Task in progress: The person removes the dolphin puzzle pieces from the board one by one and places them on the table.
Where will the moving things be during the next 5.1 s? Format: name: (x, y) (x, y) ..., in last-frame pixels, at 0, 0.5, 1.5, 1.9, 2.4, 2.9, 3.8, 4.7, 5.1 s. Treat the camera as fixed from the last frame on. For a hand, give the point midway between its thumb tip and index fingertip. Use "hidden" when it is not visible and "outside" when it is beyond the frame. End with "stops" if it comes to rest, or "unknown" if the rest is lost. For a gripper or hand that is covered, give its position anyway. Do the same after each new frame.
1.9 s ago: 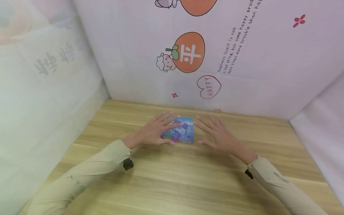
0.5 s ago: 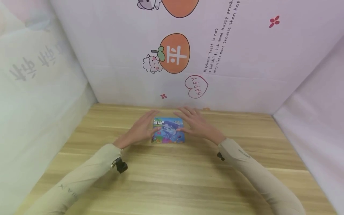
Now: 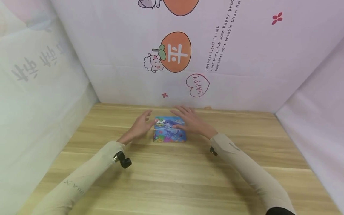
palm tree puzzle piece: (160, 121) (160, 121) (160, 121) (160, 121) (160, 121) (160, 121) (159, 121) (159, 119) (167, 120)
left hand: (158, 115) (156, 114) (154, 117) (159, 120) (159, 123) stops
right hand: (175, 119) (169, 119) (163, 125) (162, 126) (163, 126) (163, 127) (164, 121) (164, 117) (172, 116)

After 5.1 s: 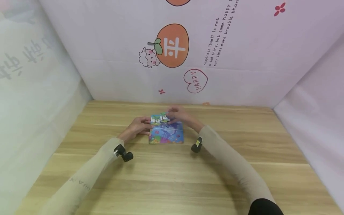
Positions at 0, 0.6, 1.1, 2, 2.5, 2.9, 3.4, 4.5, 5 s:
palm tree puzzle piece: (164, 118) (180, 118) (189, 119) stops
right hand: (170, 114) (185, 114) (195, 115) (194, 118) (195, 118) (195, 119) (196, 116) (175, 115) (165, 118)

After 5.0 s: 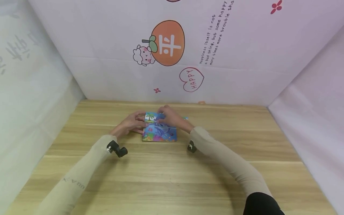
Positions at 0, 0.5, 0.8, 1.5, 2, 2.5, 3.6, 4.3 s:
blue dolphin head puzzle piece: (160, 116) (160, 116) (160, 116) (159, 118) (161, 118) (161, 117) (169, 112) (180, 114)
right hand: (161, 118) (160, 120) (160, 120) (160, 123) (162, 121) (164, 119) (174, 111) (186, 111)

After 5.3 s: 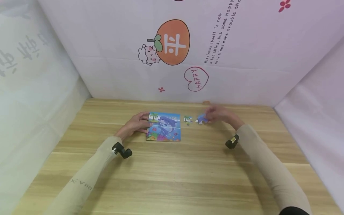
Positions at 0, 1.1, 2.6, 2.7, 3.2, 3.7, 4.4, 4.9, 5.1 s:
right hand: (209, 117) (211, 120) (209, 117) (208, 117) (197, 114) (186, 116) (178, 118) (174, 119) (173, 120)

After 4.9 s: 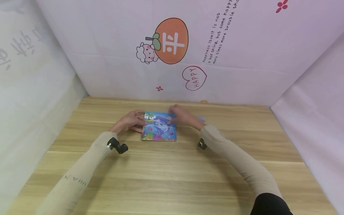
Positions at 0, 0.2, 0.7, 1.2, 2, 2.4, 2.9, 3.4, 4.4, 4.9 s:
blue dolphin tail corner puzzle piece: (171, 116) (171, 116) (171, 116) (171, 116) (171, 116) (171, 117) (171, 116) (169, 118) (184, 113) (198, 110)
right hand: (172, 118) (171, 119) (171, 120) (171, 120) (171, 120) (172, 119) (173, 115) (173, 115) (191, 108) (203, 106)

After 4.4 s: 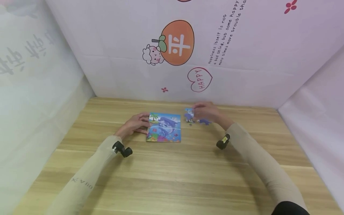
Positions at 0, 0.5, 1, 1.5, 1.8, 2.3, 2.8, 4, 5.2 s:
blue dolphin tail corner puzzle piece: (189, 114) (203, 112) (217, 117) (220, 122) stops
right hand: (196, 109) (209, 108) (224, 113) (225, 120) (225, 121) (225, 121) (225, 121) (215, 116) (173, 121)

